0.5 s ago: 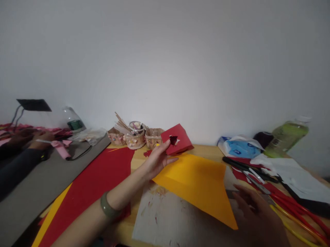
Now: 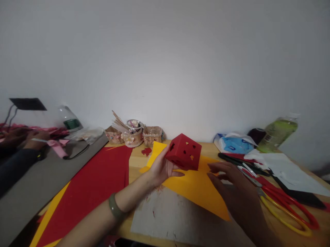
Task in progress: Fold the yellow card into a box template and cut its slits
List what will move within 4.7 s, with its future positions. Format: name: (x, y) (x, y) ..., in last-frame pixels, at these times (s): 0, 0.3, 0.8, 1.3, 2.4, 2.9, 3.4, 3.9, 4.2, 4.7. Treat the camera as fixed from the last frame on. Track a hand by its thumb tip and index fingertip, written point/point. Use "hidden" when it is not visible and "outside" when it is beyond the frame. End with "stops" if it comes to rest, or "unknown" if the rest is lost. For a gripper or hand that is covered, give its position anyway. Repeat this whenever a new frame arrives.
red paper box with cut-out shapes: (184, 152) (189, 157) (182, 151) (188, 133) (182, 129) (188, 131) (189, 130) (190, 130) (191, 130) (188, 131)
left hand: (170, 144)/(186, 153) (175, 148)/(182, 146) (180, 162)/(171, 131) (183, 142)/(192, 128) (176, 127)/(174, 119) (183, 136)/(183, 123) (180, 132)/(180, 129) (184, 133)/(180, 129) (181, 131)/(181, 132) (177, 132)/(178, 133)
right hand: (211, 173)/(209, 168) (199, 172)/(206, 150) (191, 167)/(197, 143) (191, 142)/(196, 123) (189, 141)/(196, 117) (186, 141)/(192, 123) (187, 139)/(195, 118) (187, 139)/(196, 119) (187, 140)/(196, 119) (186, 141)/(193, 120)

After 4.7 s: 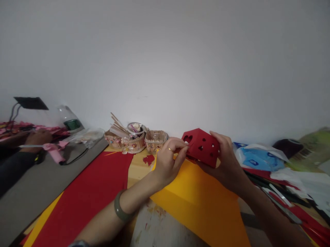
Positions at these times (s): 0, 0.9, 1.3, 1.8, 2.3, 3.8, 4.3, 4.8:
red paper box with cut-out shapes: (201, 147) (200, 147) (202, 147) (198, 152) (201, 151) (192, 151) (205, 161) (206, 158)
left hand: (185, 148)/(188, 150) (177, 138)/(176, 141) (178, 135)/(177, 138) (187, 143)/(185, 145) (184, 146)/(187, 152) (177, 134)/(176, 139) (190, 173)/(196, 175) (185, 158)/(193, 152)
right hand: (197, 158)/(208, 132) (197, 157)/(206, 134) (199, 156)/(207, 135) (201, 158)/(203, 138) (200, 157)/(215, 144) (195, 170)/(203, 138) (208, 166)/(210, 139) (199, 161)/(205, 145)

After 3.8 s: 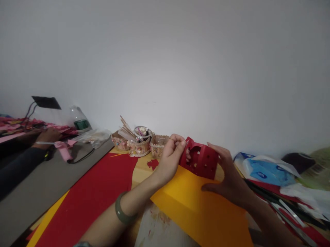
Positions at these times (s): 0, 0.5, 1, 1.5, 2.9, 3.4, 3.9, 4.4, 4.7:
red paper box with cut-out shapes: (200, 159) (215, 170) (215, 167) (211, 165) (210, 171) (210, 173) (212, 178) (217, 183) (219, 179)
left hand: (186, 141)/(185, 146) (200, 181)/(205, 183) (195, 166)/(202, 160) (207, 164)/(201, 154) (200, 158)/(205, 166) (194, 154)/(199, 153) (196, 164)/(201, 150) (199, 168)/(196, 172) (207, 172)/(208, 153)
right hand: (202, 178)/(211, 147) (217, 175)/(219, 148) (207, 169)/(214, 154) (209, 166)/(211, 152) (209, 166)/(209, 155) (212, 166)/(210, 154) (214, 164)/(210, 156) (213, 165)/(208, 159) (215, 160)/(211, 156)

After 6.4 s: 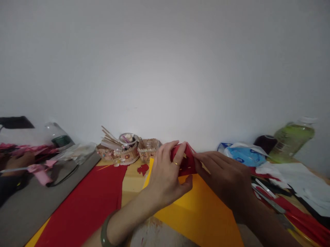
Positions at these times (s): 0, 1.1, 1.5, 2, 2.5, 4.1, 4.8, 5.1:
red paper box with cut-out shapes: (186, 159) (183, 167) (190, 180) (191, 182) (193, 172) (186, 151) (188, 155) (191, 155)
left hand: (186, 173)/(188, 144) (178, 167)/(180, 175) (180, 168)/(178, 174) (181, 167)/(178, 172) (176, 160)/(174, 167) (181, 154)/(182, 145) (175, 148)/(177, 152) (177, 152)/(173, 149)
right hand: (198, 159)/(194, 159) (194, 165)/(190, 168) (191, 165)/(190, 168) (196, 162)/(195, 164) (208, 142)/(201, 147) unknown

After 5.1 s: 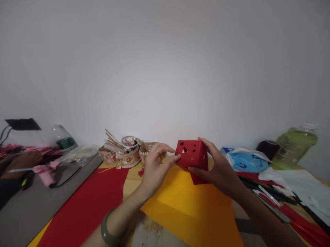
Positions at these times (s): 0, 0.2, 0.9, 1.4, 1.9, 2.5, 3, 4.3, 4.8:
red paper box with cut-out shapes: (192, 159) (192, 160) (185, 158) (185, 161) (187, 159) (184, 160) (178, 171) (188, 158) (189, 159)
left hand: (178, 156)/(174, 153) (188, 168)/(188, 161) (184, 163)/(179, 147) (165, 147)/(169, 146) (180, 169)/(175, 144) (181, 167)/(173, 140) (171, 157)/(176, 143) (181, 170)/(180, 160) (187, 173)/(189, 167)
right hand: (188, 164)/(196, 140) (187, 165)/(195, 140) (186, 168)/(191, 144) (188, 176)/(196, 142) (188, 173)/(194, 143) (191, 171)/(196, 140) (196, 164)/(191, 154) (190, 169)/(195, 141) (189, 170)/(193, 142)

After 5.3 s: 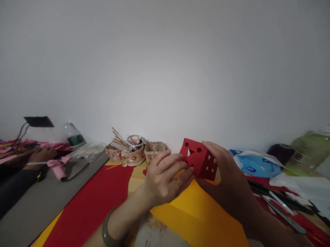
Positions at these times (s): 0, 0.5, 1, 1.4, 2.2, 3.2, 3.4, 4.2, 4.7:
red paper box with cut-out shapes: (199, 159) (198, 160) (199, 161) (199, 160) (198, 159) (190, 159) (191, 161) stops
left hand: (190, 175)/(199, 176) (192, 176)/(199, 177) (190, 173)/(195, 173) (190, 177)/(197, 176) (186, 172)/(193, 172) (187, 175)/(184, 143) (187, 177)/(187, 144) (186, 177)/(189, 145) (186, 178)/(187, 147)
right hand: (198, 168)/(202, 144) (199, 169)/(200, 145) (198, 169)/(201, 145) (198, 169)/(201, 145) (198, 168)/(205, 143) (207, 177)/(198, 174) (208, 180)/(196, 178) (200, 180)/(197, 181) (206, 173)/(202, 179)

